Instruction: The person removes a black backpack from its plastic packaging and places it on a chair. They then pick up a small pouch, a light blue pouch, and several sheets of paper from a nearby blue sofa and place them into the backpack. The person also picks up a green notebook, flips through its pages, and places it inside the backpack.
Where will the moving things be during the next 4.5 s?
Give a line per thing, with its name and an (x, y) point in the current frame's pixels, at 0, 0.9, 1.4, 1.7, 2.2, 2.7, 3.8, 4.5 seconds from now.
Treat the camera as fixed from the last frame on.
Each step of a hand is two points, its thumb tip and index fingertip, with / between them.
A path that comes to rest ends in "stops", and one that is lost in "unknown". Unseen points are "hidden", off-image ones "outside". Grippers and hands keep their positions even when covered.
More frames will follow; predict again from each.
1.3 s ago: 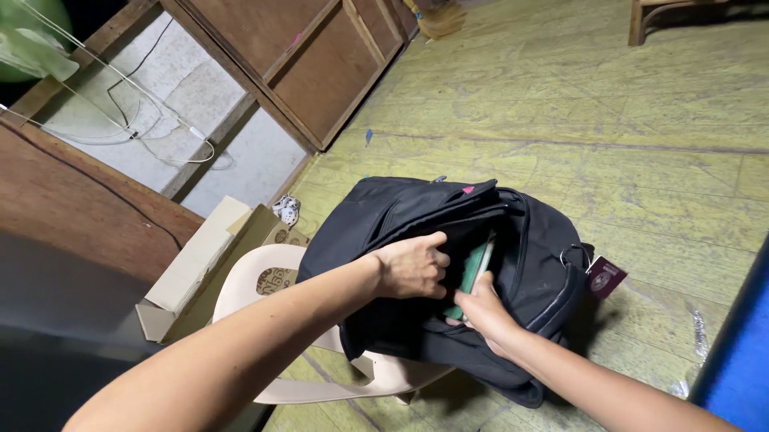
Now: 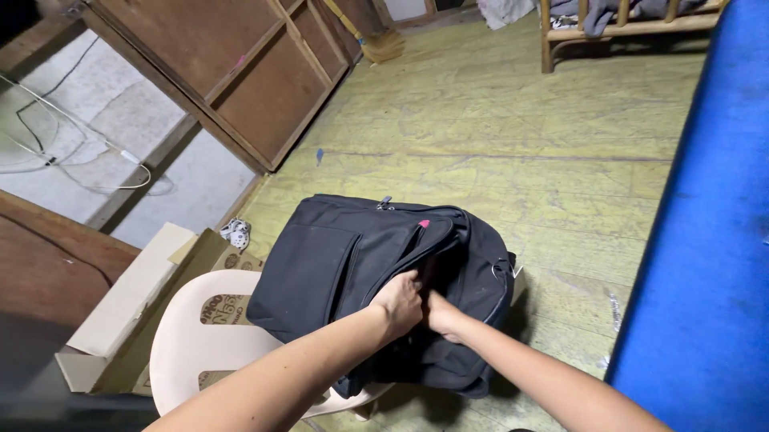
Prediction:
left hand: (408, 320)/(404, 311) (504, 301)/(506, 285) (627, 276)/(663, 253) (746, 312)/outside outside outside outside outside
right hand: (415, 306)/(410, 296) (536, 312)/(526, 283) (705, 304)/(685, 272) outside outside outside outside outside

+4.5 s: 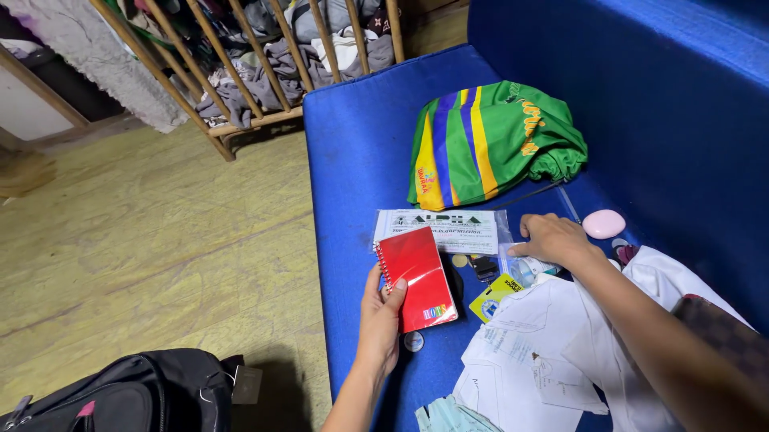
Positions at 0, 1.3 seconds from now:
red spiral notebook: (416, 278) (373, 317)
light blue card packet: (517, 264) (459, 241)
left hand: (402, 280)/(393, 259) (401, 339)/(358, 315)
right hand: (514, 255)/(528, 237) (475, 222)/(482, 213)

